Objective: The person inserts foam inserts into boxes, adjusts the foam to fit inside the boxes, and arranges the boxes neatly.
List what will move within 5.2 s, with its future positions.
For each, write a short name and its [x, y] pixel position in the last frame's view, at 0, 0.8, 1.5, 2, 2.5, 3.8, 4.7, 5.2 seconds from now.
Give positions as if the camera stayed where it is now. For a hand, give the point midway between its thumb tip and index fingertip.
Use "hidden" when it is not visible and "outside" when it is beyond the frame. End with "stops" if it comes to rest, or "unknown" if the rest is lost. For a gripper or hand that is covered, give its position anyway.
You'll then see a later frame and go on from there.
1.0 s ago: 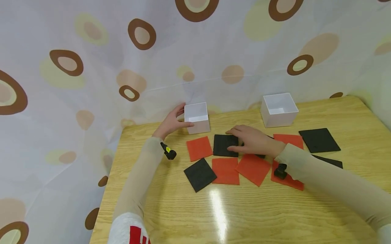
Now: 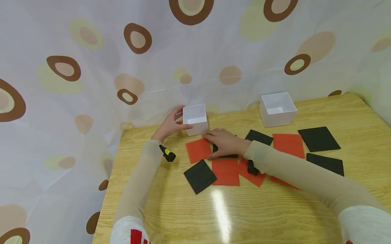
red foam square: [199, 150] [200, 150] [200, 149] [207, 140] [209, 124] [199, 115] stops
right hand: [209, 146] [209, 147] [210, 146] [218, 137] [220, 123] [207, 118] [206, 119] [204, 127]

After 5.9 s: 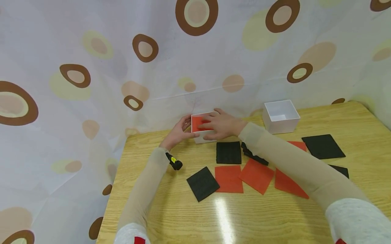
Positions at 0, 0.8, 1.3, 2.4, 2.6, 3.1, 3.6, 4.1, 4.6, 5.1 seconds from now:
right hand: [206, 133] [207, 135] [208, 135] [223, 134] [227, 140] [235, 156] [239, 170] [238, 177] stops

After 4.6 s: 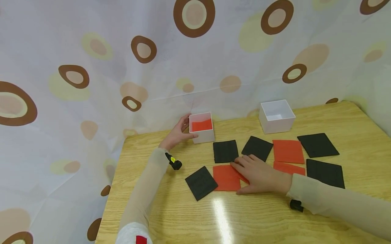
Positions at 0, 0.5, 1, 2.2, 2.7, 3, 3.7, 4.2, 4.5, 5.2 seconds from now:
red foam square: [227, 178] [227, 178] [227, 177] [227, 174] [226, 166] [224, 162] [214, 137] [206, 124] [203, 120] [201, 119]
right hand: [236, 176] [236, 175] [236, 173] [238, 170] [238, 164] [236, 161] [226, 136] [219, 124] [215, 119] [211, 118]

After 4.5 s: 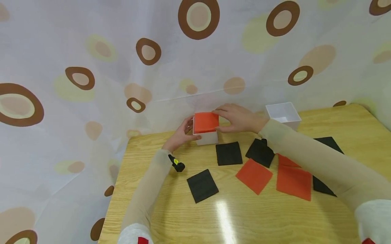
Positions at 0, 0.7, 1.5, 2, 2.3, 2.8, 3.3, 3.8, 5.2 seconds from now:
right hand: [219, 121] [214, 120] [214, 126] [210, 130] [210, 131] [210, 131] [210, 133] [209, 136] [208, 136]

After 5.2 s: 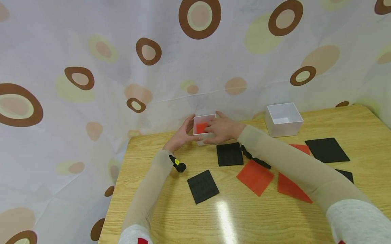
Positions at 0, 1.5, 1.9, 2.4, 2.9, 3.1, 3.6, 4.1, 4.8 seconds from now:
right hand: [209, 137] [214, 134] [220, 134] [236, 145] [249, 158] [254, 163] [259, 171] stops

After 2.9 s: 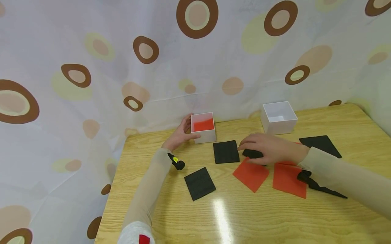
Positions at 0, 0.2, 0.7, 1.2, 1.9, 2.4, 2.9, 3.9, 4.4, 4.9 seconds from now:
red foam square: [251, 175] [251, 175] [251, 175] [252, 174] [251, 175] [249, 173] [247, 167] [226, 132] [214, 122] [205, 120]
right hand: [246, 156] [250, 161] [256, 169] [255, 170] [254, 170] [253, 169] [252, 162] [234, 132] [222, 122] [213, 119]

